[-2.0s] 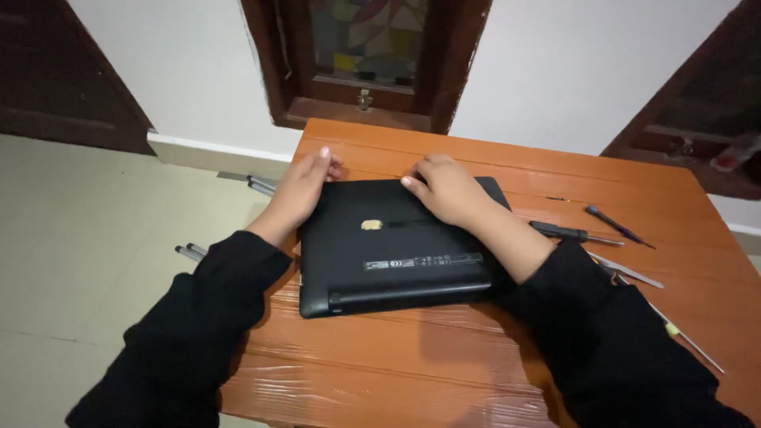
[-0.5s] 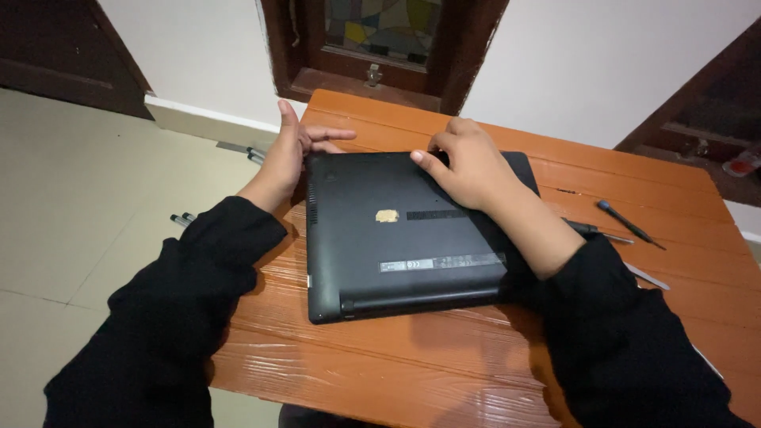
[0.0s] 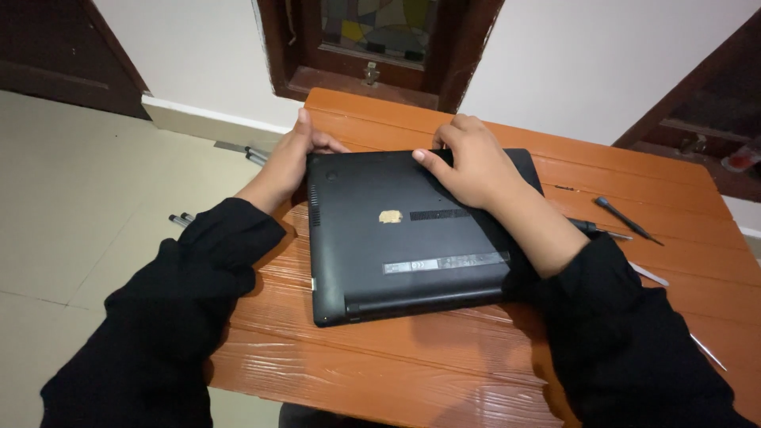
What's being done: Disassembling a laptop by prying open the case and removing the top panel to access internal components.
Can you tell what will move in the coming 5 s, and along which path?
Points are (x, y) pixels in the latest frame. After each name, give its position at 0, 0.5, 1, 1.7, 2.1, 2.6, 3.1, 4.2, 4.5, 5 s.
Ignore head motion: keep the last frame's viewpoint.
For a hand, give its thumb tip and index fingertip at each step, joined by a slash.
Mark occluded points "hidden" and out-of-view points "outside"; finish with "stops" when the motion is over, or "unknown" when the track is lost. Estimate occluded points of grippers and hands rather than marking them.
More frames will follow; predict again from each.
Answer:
black laptop: (419, 234) (417, 242) (428, 216) (435, 221) (435, 223) (437, 226) (437, 229) (431, 228) stops
left hand: (300, 108)/(348, 150) (372, 164)/(358, 173) (390, 139)/(375, 144) (403, 138)/(379, 150) (407, 134)/(378, 154) (410, 137)/(378, 157) (411, 136)/(380, 159) (391, 136)/(374, 155) (395, 134)/(372, 156) (398, 131)/(372, 153)
right hand: (416, 152)/(438, 156) (417, 165)/(434, 167) (472, 149)/(488, 159) (488, 153)/(509, 171) (485, 152)/(511, 173) (484, 153)/(511, 177) (484, 153)/(513, 178) (484, 152)/(502, 185) (488, 160)/(508, 187) (489, 161)/(510, 185)

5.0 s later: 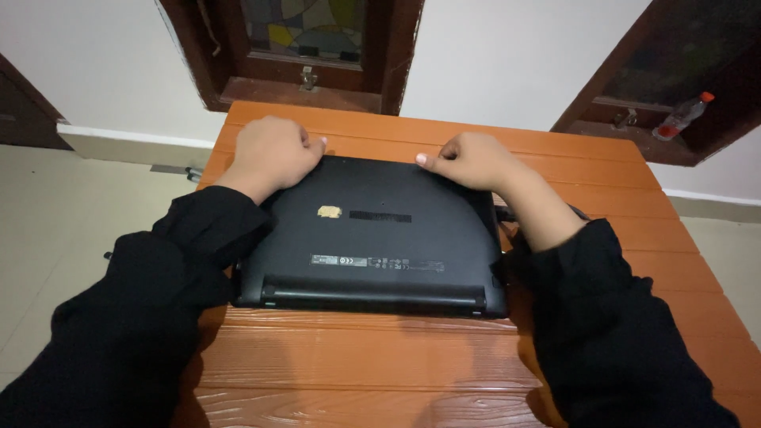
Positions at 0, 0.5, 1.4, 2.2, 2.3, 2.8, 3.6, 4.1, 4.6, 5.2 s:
black laptop: (372, 233) (371, 231) (374, 228) (378, 235) (378, 236) (378, 229) (363, 223) (346, 221) (342, 232) (364, 229)
left hand: (323, 138)/(299, 164) (329, 137)/(297, 163) (343, 134)/(295, 164) (328, 129)/(299, 159) (321, 130)/(299, 153) (361, 264)/(352, 189) (297, 294)/(355, 274) (210, 244)/(284, 224) (379, 375)/(378, 290) (411, 359)/(407, 280)
right hand: (422, 159)/(448, 182) (428, 162)/(449, 184) (414, 156)/(437, 168) (433, 157)/(450, 173) (435, 161)/(453, 177) (433, 159)/(464, 174) (438, 173)/(441, 173) (429, 176)/(456, 206) (425, 207)/(470, 241) (444, 232)/(488, 264)

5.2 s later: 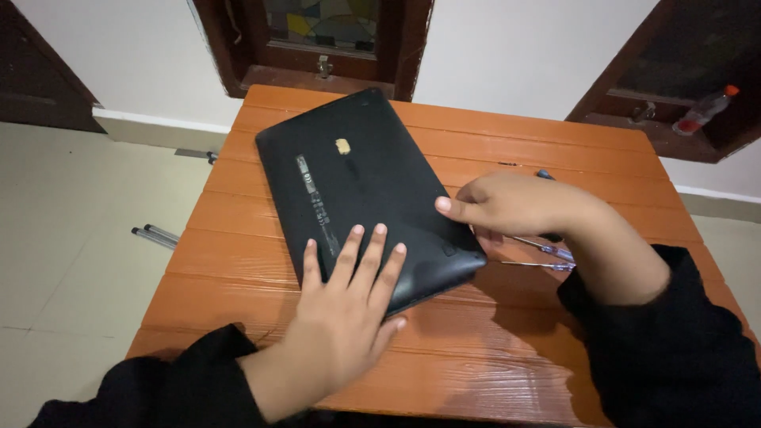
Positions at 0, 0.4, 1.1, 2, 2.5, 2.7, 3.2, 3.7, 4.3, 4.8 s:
black laptop: (363, 200) (372, 207) (325, 240) (346, 314) (341, 311) (341, 310) (360, 292) (372, 282) (356, 284) (350, 285)
left hand: (403, 321)/(401, 248) (391, 317)/(394, 264) (312, 333)/(351, 300) (221, 391)/(236, 307) (197, 347)/(219, 272) (196, 335)/(214, 271) (217, 292)/(237, 230) (191, 287)/(192, 236) (384, 412)/(388, 375) (369, 416)/(367, 374)
right hand: (435, 203)/(478, 236) (446, 215)/(488, 263) (410, 344)/(423, 338) (456, 235)/(418, 212) (453, 245)/(424, 211) (455, 244)/(424, 211) (479, 250)/(455, 212) (518, 258)/(477, 217) (506, 353)/(482, 299) (444, 369)/(433, 310)

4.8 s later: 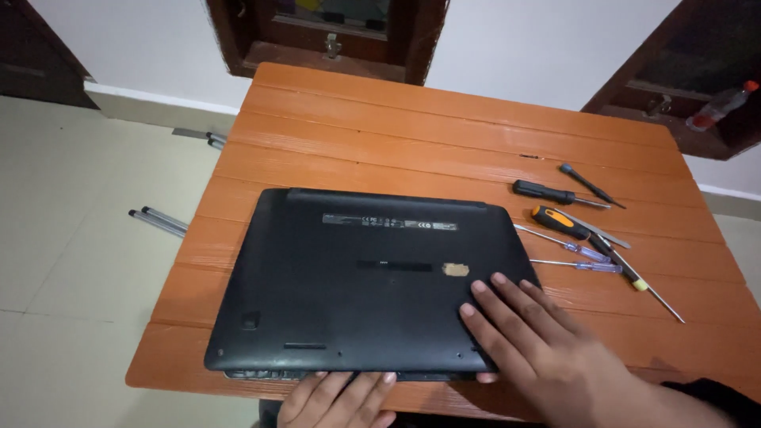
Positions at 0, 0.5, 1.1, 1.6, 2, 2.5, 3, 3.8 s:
right hand: (475, 370)/(465, 310) (506, 356)/(480, 291) (534, 301)/(496, 244) (548, 252)/(504, 207) (548, 247)/(502, 204) (544, 250)/(498, 206) (543, 266)/(500, 212) (546, 308)/(521, 220)

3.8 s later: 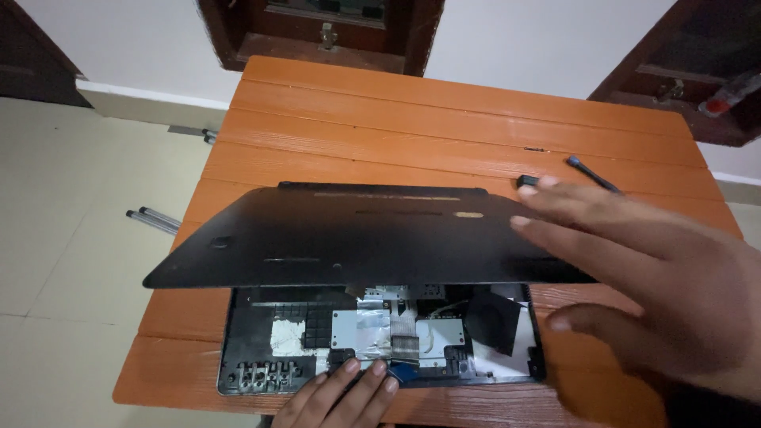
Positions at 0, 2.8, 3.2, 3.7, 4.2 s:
right hand: (550, 318)/(522, 224) (519, 280)/(529, 313) (514, 293)/(504, 296) (515, 297)/(500, 300) (515, 323)/(502, 319)

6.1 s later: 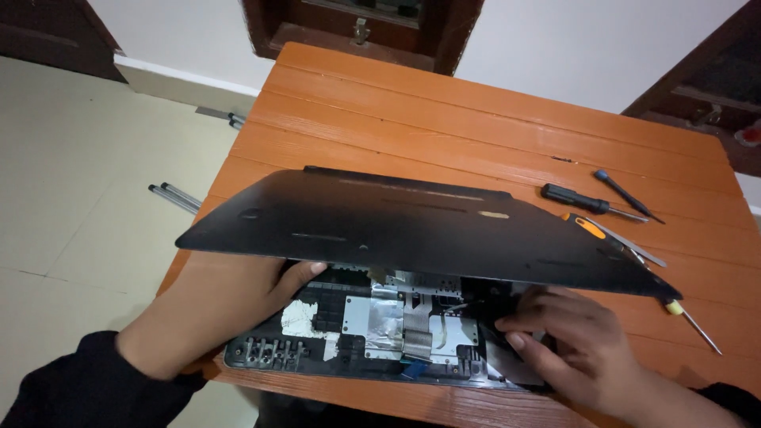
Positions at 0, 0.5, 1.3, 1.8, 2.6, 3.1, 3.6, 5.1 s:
left hand: (315, 261)/(311, 241) (326, 267)/(322, 231) (326, 272)/(328, 231) (331, 279)/(326, 226) (302, 256)/(301, 244) (298, 251)/(299, 245) (297, 252)/(300, 247) (298, 247)/(302, 238)

